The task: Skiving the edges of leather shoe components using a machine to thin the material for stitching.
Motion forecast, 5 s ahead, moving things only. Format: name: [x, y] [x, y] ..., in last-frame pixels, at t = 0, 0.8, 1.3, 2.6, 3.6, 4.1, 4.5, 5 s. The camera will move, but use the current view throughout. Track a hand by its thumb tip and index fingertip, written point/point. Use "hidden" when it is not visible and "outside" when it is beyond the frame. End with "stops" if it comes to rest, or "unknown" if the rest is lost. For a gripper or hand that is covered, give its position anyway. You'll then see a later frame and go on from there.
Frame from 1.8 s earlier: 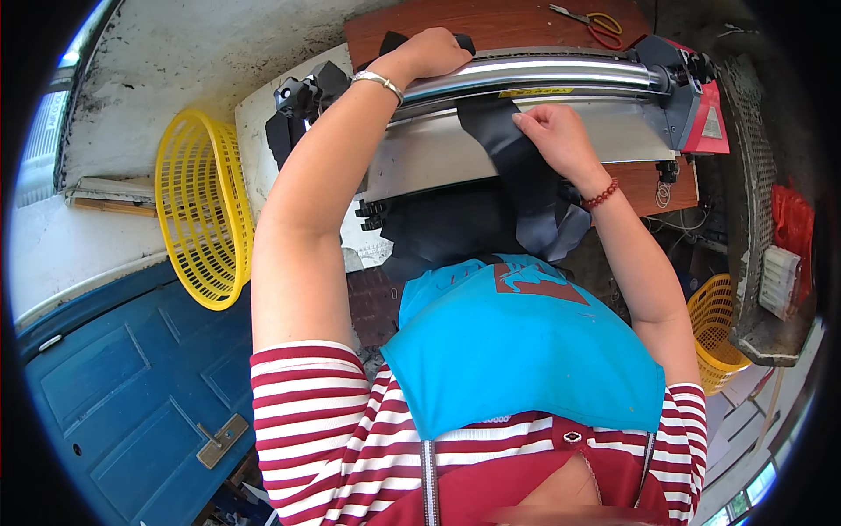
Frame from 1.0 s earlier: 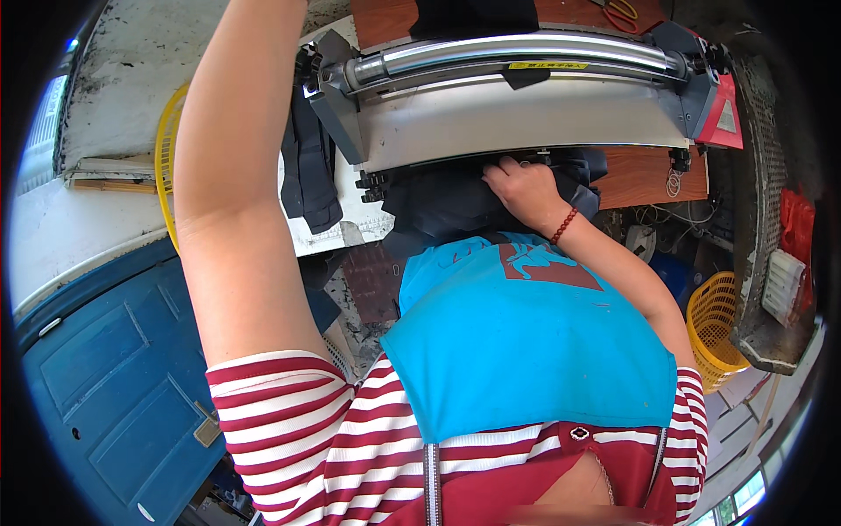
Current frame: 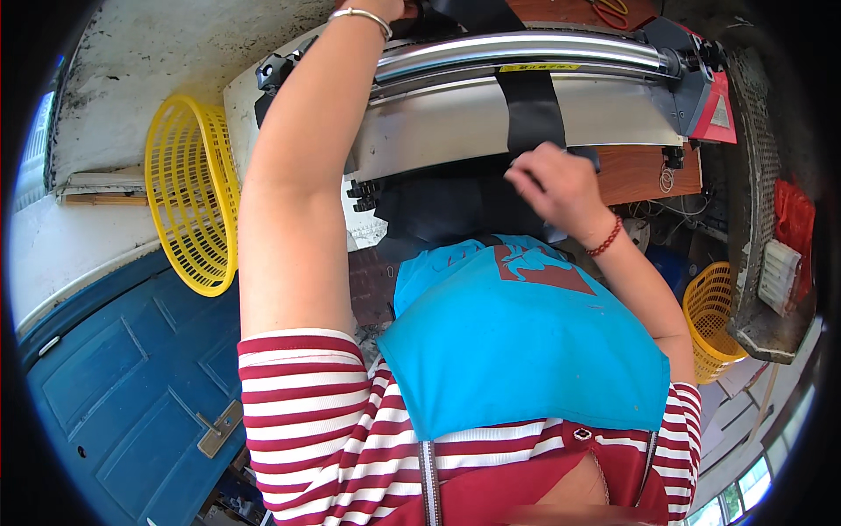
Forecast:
black leather piece: [530, 103] [337, 13] hidden hidden hidden hidden hidden hidden
black leather piece: hidden [496, 162] [527, 112] [281, 151] [255, 144] stops
black leather piece: hidden hidden hidden hidden hidden hidden [511, 161] [523, 117]
left hand: outside outside [451, 15]/[448, 20] [245, 169]/[250, 149] [236, 156]/[238, 139] [368, 15]/[389, 2] [477, 33]/[454, 45] [466, 14]/[460, 17]
right hand: [508, 175]/[516, 166] [517, 155]/[513, 145] [545, 114]/[548, 103] [467, 201]/[464, 184] [459, 204]/[462, 196] [463, 210]/[468, 199] [528, 153]/[532, 139] [532, 119]/[543, 112]

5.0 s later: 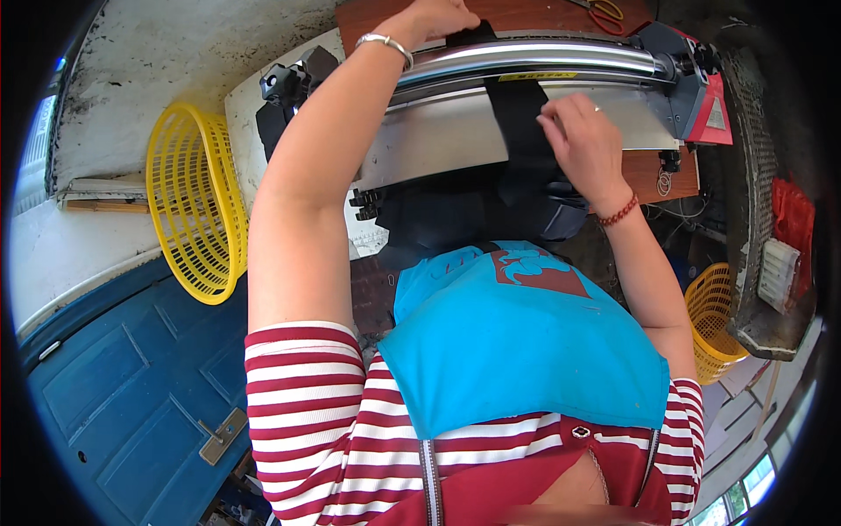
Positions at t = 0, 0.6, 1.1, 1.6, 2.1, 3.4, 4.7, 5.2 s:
black leather piece: [523, 125] [496, 20] [466, 20] [444, 21] hidden hidden hidden hidden
black leather piece: hidden hidden hidden hidden [508, 154] hidden [445, 31] [444, 28]
left hand: [467, 23]/[461, 26] outside outside [425, 17]/[433, 24] [447, 40]/[434, 54] unknown
right hand: [532, 127]/[543, 120] [466, 210]/[464, 200] [465, 210]/[462, 197] [460, 210]/[467, 201] [523, 133]/[521, 129] [464, 207]/[459, 198] [458, 222]/[462, 199] [457, 215]/[459, 200]

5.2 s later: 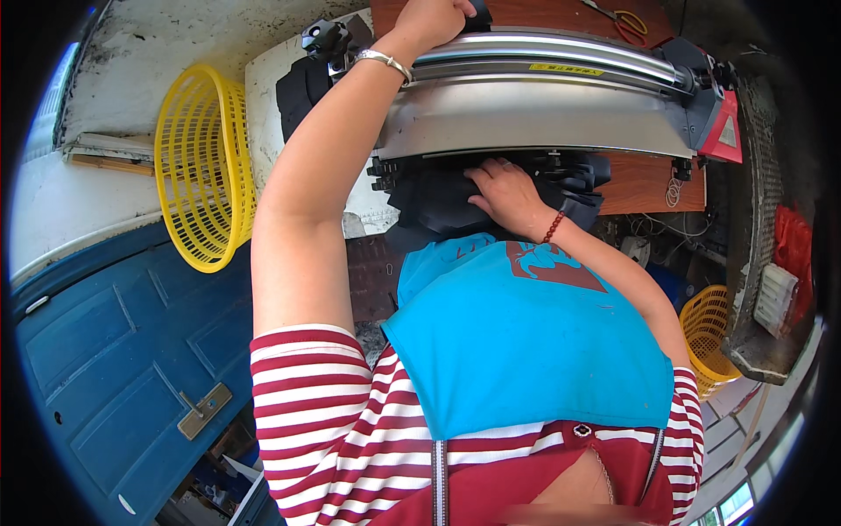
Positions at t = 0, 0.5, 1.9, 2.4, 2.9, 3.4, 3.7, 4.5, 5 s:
black leather piece: hidden hidden [538, 89] outside hidden hidden hidden hidden hidden
black leather piece: hidden hidden hidden [499, 158] [543, 129] [531, 89] [510, 8] [473, 9] hidden
black leather piece: hidden hidden hidden hidden hidden hidden hidden [452, 193] [538, 125]
left hand: [452, 9]/[465, 16] [451, 11]/[459, 16] outside outside [497, 25]/[482, 32] outside outside outside [502, 33]/[483, 38]
right hand: [471, 199]/[474, 184] [474, 199]/[474, 189] [478, 203]/[477, 178] [523, 157]/[522, 160] [559, 102]/[573, 111] [475, 192]/[486, 186] [480, 191]/[484, 181] [485, 189]/[484, 180] [552, 97]/[556, 90]

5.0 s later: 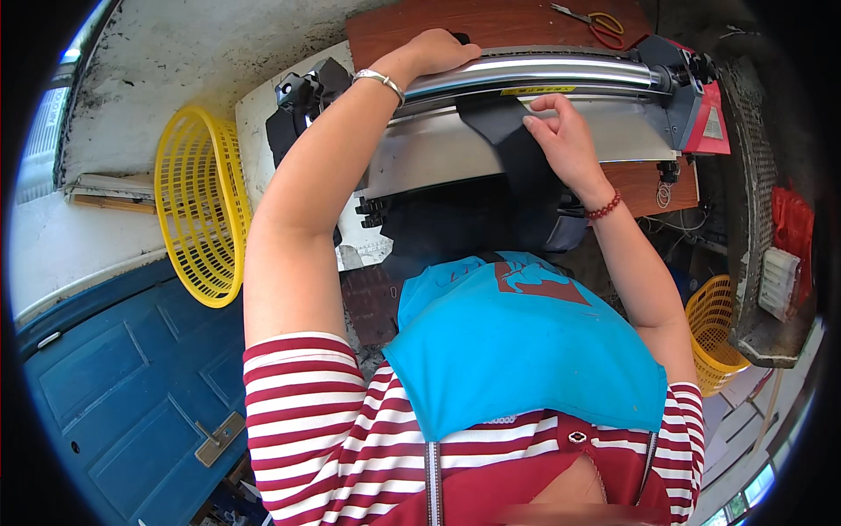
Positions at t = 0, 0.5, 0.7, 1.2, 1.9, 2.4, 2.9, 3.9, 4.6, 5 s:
black leather piece: [515, 147] [529, 130] [518, 105] [359, 35] [445, 52] [445, 49] [452, 40] hidden hidden hidden
black leather piece: hidden hidden hidden hidden hidden hidden [455, 218] [511, 119] [344, 36] [434, 50]
left hand: [473, 57]/[456, 63] outside outside outside [418, 28]/[440, 25] [417, 29]/[437, 27] [423, 33]/[440, 34] outside outside [409, 18]/[424, 19]
right hand: [526, 118]/[530, 109] [474, 225]/[476, 214] [466, 232]/[470, 220] [475, 231]/[481, 226] [484, 233]/[481, 212] [486, 227]/[483, 219] [492, 213]/[492, 203] [472, 227]/[475, 214] [474, 239]/[475, 224] [472, 231]/[474, 217]

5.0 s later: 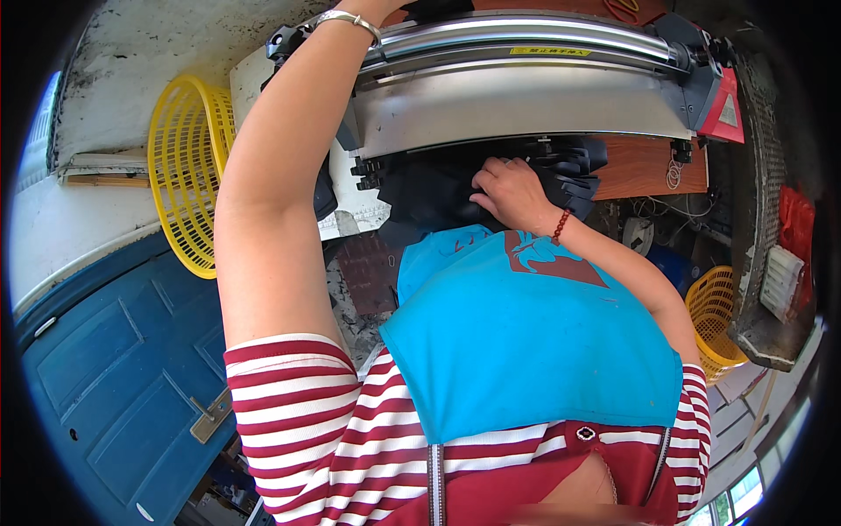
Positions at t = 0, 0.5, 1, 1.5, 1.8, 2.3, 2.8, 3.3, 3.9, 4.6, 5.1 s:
black leather piece: [440, 9] outside hidden hidden hidden hidden hidden hidden hidden hidden hidden
black leather piece: hidden [491, 131] [527, 100] [530, 74] [502, 6] [466, 4] hidden hidden hidden hidden hidden
black leather piece: hidden hidden hidden hidden [446, 191] [513, 112] [519, 88] [488, 2] outside hidden hidden
black leather piece: hidden hidden hidden hidden hidden hidden hidden hidden [456, 187] [537, 111] [522, 67]
left hand: outside [447, 8]/[439, 13] [463, 12]/[455, 22] outside outside [459, 20]/[446, 22] outside outside outside [478, 11]/[476, 10] outside
right hand: [476, 198]/[478, 184] [521, 138]/[520, 127] [544, 88]/[550, 78] [474, 205]/[478, 191] [483, 196]/[483, 189] [528, 92]/[541, 100] [517, 140]/[531, 133] [489, 215]/[488, 191] [494, 196]/[497, 188] [553, 83]/[562, 92] [486, 184]/[488, 165]

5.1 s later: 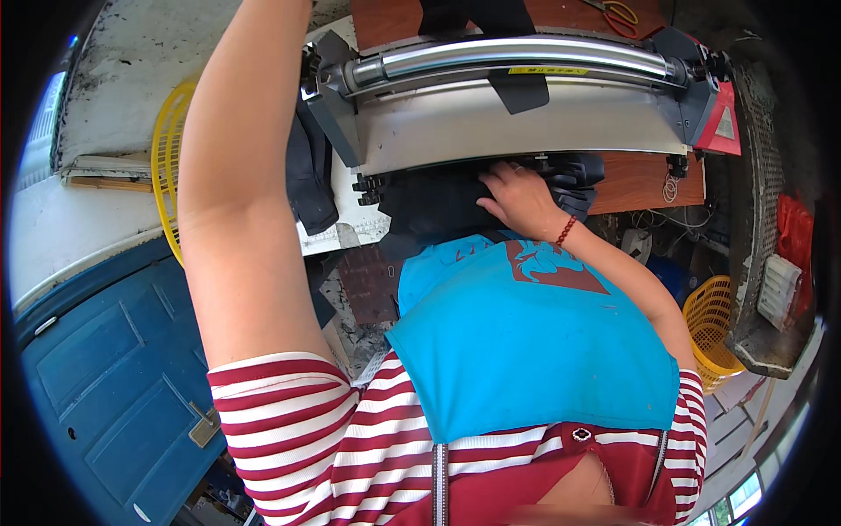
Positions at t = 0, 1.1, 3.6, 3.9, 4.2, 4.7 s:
black leather piece: [518, 84] [296, 155] [305, 175] stops
black leather piece: hidden [452, 200] [524, 116] [518, 92] hidden hidden
left hand: outside [299, 214]/[301, 202] outside outside unknown
right hand: [483, 201]/[484, 182] [493, 198]/[497, 191] [518, 161]/[526, 151] [464, 217]/[467, 204] [471, 198]/[473, 175] [482, 195]/[472, 187]

